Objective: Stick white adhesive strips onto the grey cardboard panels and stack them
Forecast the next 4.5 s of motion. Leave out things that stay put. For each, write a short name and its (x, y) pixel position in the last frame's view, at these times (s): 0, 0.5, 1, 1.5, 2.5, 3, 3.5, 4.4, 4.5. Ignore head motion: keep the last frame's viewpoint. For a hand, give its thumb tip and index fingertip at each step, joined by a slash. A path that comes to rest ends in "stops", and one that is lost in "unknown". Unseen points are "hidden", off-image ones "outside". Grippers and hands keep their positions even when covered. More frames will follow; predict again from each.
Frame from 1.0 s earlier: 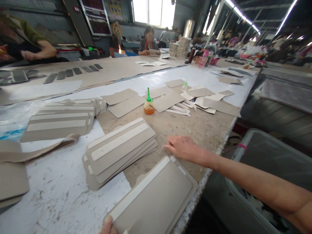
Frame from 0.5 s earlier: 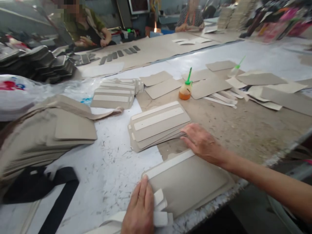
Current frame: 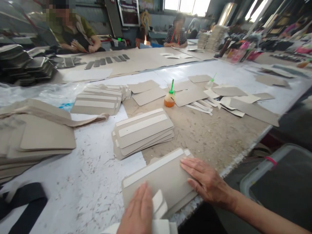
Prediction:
bunch of white strips: (139, 224) (137, 213) (130, 219) outside (126, 231) outside outside outside outside
left hand: (148, 207)/(156, 187) (162, 182)/(164, 167) (157, 183)/(160, 168) (142, 196)/(147, 177) (130, 213)/(139, 188) (131, 213)/(141, 188) (131, 212)/(139, 188) (104, 217)/(109, 203) outside/(107, 217)
right hand: (189, 180)/(181, 166) (191, 183)/(184, 164) (190, 178)/(184, 163) (190, 178)/(184, 164) (175, 180)/(169, 167) (156, 186)/(153, 173) (155, 187)/(150, 172) (158, 181)/(157, 170) (158, 183)/(155, 171)

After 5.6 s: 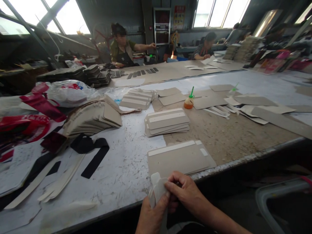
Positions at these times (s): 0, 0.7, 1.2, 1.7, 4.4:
bunch of white strips: (158, 198) (150, 215) (133, 204) (135, 201) (165, 186)
white adhesive strip: (163, 192) (182, 169) (173, 158) stops
left hand: (170, 190)/(171, 190) (166, 200)/(170, 194) (157, 183)/(162, 171) (157, 182)/(163, 172) (155, 178)/(163, 173)
right hand: (165, 180)/(170, 186) (167, 159)/(172, 166) (160, 160)/(163, 160) (161, 159)/(164, 159) (193, 145)/(194, 139)

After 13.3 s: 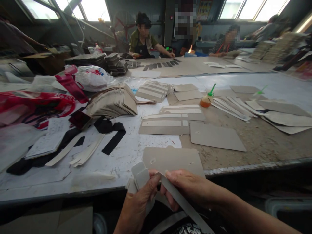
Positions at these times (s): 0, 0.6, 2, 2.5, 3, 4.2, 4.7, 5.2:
bunch of white strips: (141, 185) (116, 177) (119, 173) (118, 173) (130, 171) hidden hidden hidden
white adhesive strip: (185, 205) (167, 153) (170, 151) (169, 151) (166, 150) (170, 147) stops
left hand: (158, 175)/(161, 179) (142, 164)/(148, 156) (144, 163)/(150, 154) stops
right hand: (164, 171)/(161, 193) (152, 150)/(155, 153) (151, 148)/(154, 149) (151, 149)/(155, 149) (178, 148)/(182, 152) (193, 149)/(194, 152) (193, 148)/(196, 149) (206, 156)/(195, 148)

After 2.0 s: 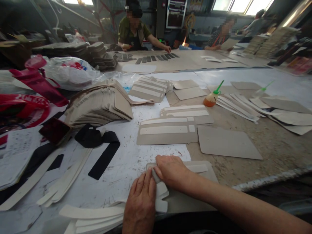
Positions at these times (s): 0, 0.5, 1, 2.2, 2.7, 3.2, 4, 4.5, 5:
bunch of white strips: (115, 213) (113, 215) (129, 207) hidden hidden hidden (120, 212) (121, 216) (135, 207)
right hand: (156, 167)/(158, 166) (156, 168)/(159, 166) (190, 165)/(194, 167) (207, 163)/(208, 166) (206, 161)/(209, 162) (226, 174)/(210, 162) (164, 153)/(162, 137) (168, 150)/(162, 138) (215, 165)/(207, 157)

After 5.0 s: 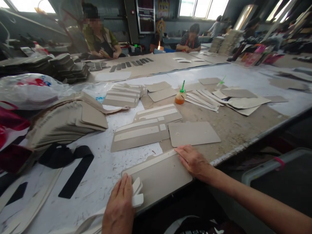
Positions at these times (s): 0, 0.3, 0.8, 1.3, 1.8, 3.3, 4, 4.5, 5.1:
bunch of white strips: (105, 215) (108, 212) (74, 232) outside outside outside outside outside outside
white adhesive strip: hidden hidden hidden outside outside (148, 180) (150, 180) (150, 180) (153, 178)
left hand: (121, 198)/(131, 174) (124, 195)/(133, 174) (99, 197)/(104, 188) (120, 217)/(129, 194) (129, 232)/(136, 212) (129, 218)/(133, 198) (128, 217)/(133, 198) (128, 218)/(133, 198) (131, 211)/(137, 196)
right hand: (180, 156)/(174, 151) (170, 154)/(169, 155) (171, 158)/(167, 157) outside/(139, 229) outside (135, 185)/(132, 183) stops

